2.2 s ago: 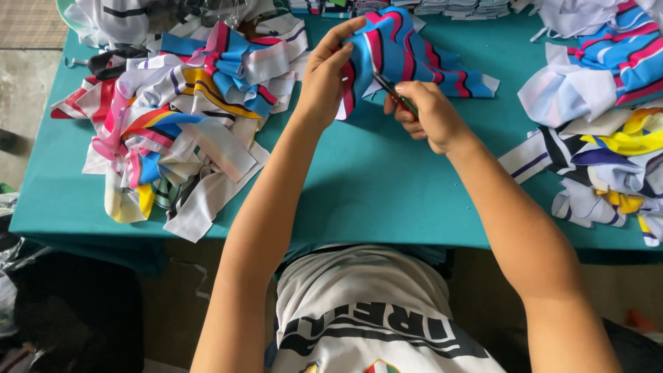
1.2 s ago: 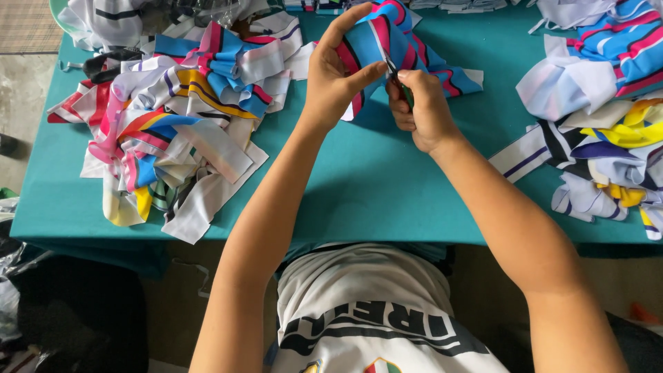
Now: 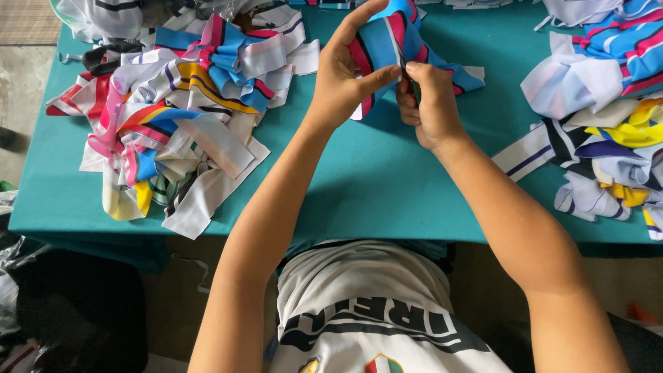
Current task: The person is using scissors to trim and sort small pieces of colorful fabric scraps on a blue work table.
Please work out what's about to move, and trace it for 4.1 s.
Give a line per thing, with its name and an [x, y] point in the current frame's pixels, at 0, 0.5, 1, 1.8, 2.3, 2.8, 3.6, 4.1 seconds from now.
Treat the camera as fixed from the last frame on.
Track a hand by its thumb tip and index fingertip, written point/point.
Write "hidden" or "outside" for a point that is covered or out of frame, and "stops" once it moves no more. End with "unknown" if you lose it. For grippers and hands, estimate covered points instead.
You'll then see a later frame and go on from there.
small dark thread snips: [407, 75] [410, 75] [413, 76] [417, 77] [417, 77] [420, 76] stops
left hand: [400, 68]/[381, 5] [405, 72]/[386, 9] [407, 76]/[391, 10] [411, 85]/[398, 12] [415, 90]/[400, 14] [416, 90]/[399, 14] [416, 94]/[398, 14] [418, 96]/[401, 14]
right hand: [411, 68]/[406, 94] [411, 67]/[410, 93] [412, 65]/[410, 93] [417, 62]/[411, 91] stops

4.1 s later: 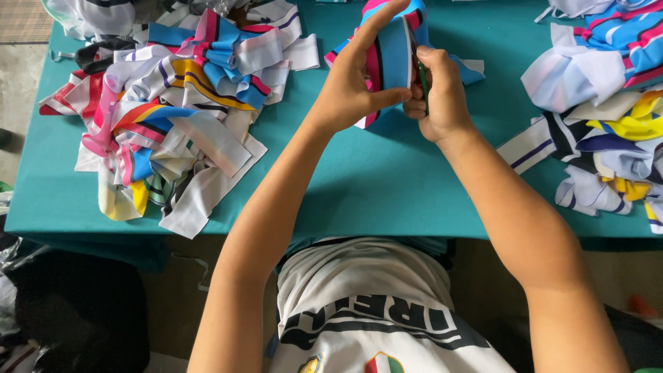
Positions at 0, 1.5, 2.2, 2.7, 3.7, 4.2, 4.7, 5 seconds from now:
blue fabric with pink and black stripes: [401, 50] [383, 60] [392, 47] [396, 41] stops
small dark thread snips: [421, 67] [446, 61] [468, 32] [405, 76] [400, 71] stops
left hand: [417, 90]/[400, 6] [334, 35]/[327, 8] [350, 39]/[358, 14] [369, 49]/outside [379, 55]/outside [385, 59]/outside [382, 56]/outside [383, 57]/outside
right hand: [420, 52]/[412, 86] [430, 66]/[444, 61] [463, 33]/[468, 34] [406, 63]/[395, 88] stops

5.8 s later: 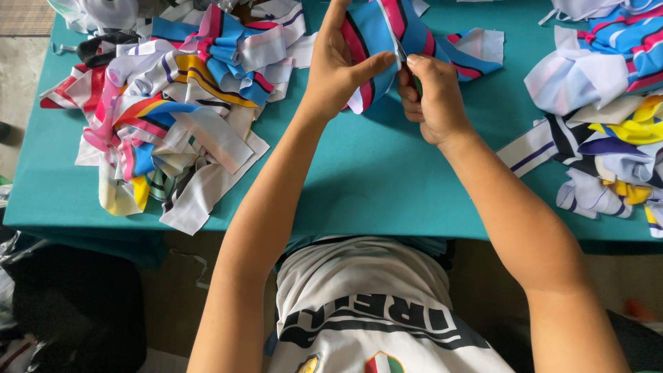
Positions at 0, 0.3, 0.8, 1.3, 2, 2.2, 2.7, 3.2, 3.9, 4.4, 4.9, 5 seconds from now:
small dark thread snips: [408, 67] [410, 68] [412, 69] [415, 68] [417, 69] stops
left hand: [393, 56]/outside [398, 60]/outside [400, 62]/outside [404, 64]/outside [410, 74]/outside [408, 73]/outside [408, 71]/outside [407, 74]/outside [408, 83]/outside [409, 86]/[387, 1] [406, 85]/[384, 1] [402, 79]/outside
right hand: [410, 59]/[405, 85] [412, 59]/[410, 84] [414, 58]/[410, 84] [416, 58]/[413, 83] [418, 55]/[415, 82] [421, 55]/[412, 82] [419, 55]/[412, 82] [420, 55]/[413, 81] [421, 53]/[413, 82] [422, 53]/[414, 80] [417, 50]/[413, 81] [423, 49]/[415, 78]

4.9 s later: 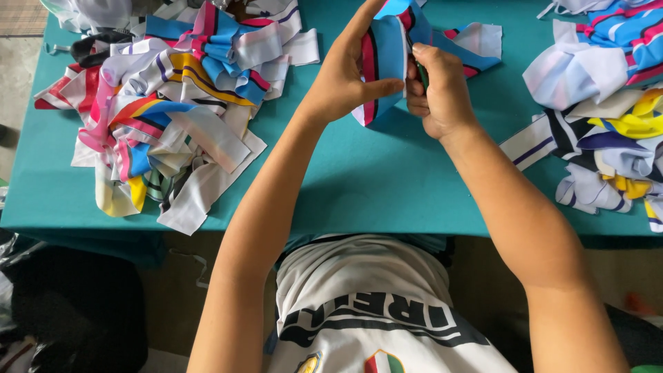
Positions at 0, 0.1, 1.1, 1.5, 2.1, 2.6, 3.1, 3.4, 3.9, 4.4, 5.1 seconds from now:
blue fabric with pink and black stripes: [402, 48] [402, 48] [390, 50] [390, 47] [395, 43] [385, 53] [410, 36] [403, 45] [393, 43] [387, 57] [384, 40]
small dark thread snips: [418, 63] [420, 67] [494, 21] [455, 48] [491, 21] [442, 52] [510, 12] [488, 18] [421, 58] [437, 56] [443, 48]
left hand: [406, 82]/outside [401, 77]/outside [344, 29]/[343, 5] [336, 44]/[342, 17] [329, 41]/[340, 0] [341, 34]/[353, 19] [347, 34]/[359, 17] [353, 35]/[368, 21] [369, 56]/[381, 31] [354, 45]/[356, 38] [369, 54]/[330, 75]
right hand: [416, 46]/[412, 78] [422, 45]/[414, 75] [479, 9]/[495, 6] [445, 51]/[453, 50] [485, 12]/[477, 19] [433, 56]/[438, 58] [500, 3]/[499, 9] [481, 21]/[485, 13] [398, 63]/[402, 69] [421, 67]/[430, 63] [435, 55]/[439, 58]

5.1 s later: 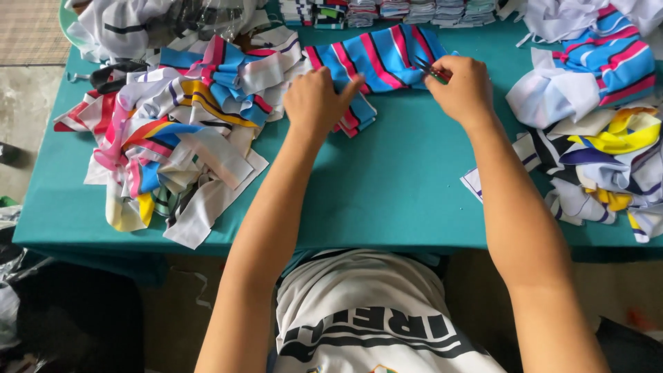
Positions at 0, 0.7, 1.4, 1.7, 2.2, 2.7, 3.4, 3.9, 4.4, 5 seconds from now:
blue fabric with pink and black stripes: [377, 64] [381, 62] [386, 67] [395, 67] stops
small dark thread snips: [432, 72] [439, 66] [437, 65] [401, 76] [395, 98] [394, 92] [396, 90] [399, 90] stops
left hand: [363, 78]/[327, 97] [346, 68]/[337, 75] [354, 67]/[362, 42] [373, 82]/[348, 38] [377, 81]/[345, 17] [382, 83]/[343, 16] [385, 88]/[350, 17] [389, 96]/[359, 22] [389, 97]/[364, 25] [392, 101]/[367, 24]
right hand: [424, 77]/[429, 80] [433, 69]/[437, 75] [414, 62]/[420, 61] [407, 61]/[392, 86] [390, 77]/[382, 102] [394, 74]/[397, 102] [395, 73]/[394, 98] stops

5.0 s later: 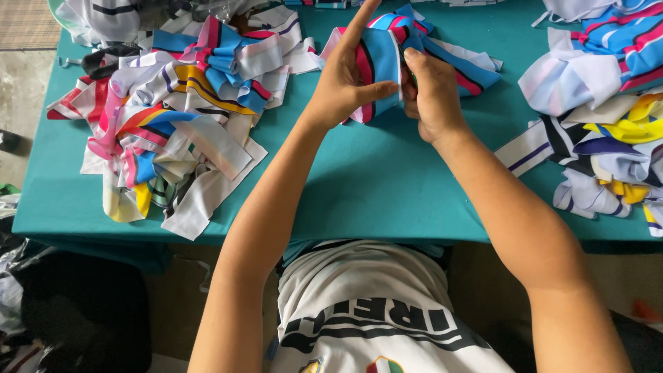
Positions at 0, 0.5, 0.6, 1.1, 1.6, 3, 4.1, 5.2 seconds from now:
blue fabric with pink and black stripes: [404, 54] [403, 54] [403, 54] [401, 55] [386, 48] [403, 53] stops
small dark thread snips: [410, 74] [409, 73] [409, 72] [416, 75] [468, 40] [403, 82] stops
left hand: [400, 87]/[374, 2] [400, 90]/[380, 5] [401, 93]/[383, 7] [397, 84]/[378, 7] [327, 41]/[320, 3] [388, 70]/[370, 2] [389, 74]/[367, 3] [393, 78]/[373, 5]
right hand: [407, 52]/[406, 82] [406, 53]/[406, 84] [408, 52]/[405, 85] [411, 51]/[405, 83] [456, 33]/[461, 38] [399, 51]/[405, 97] [401, 51]/[405, 93] [404, 51]/[411, 92]

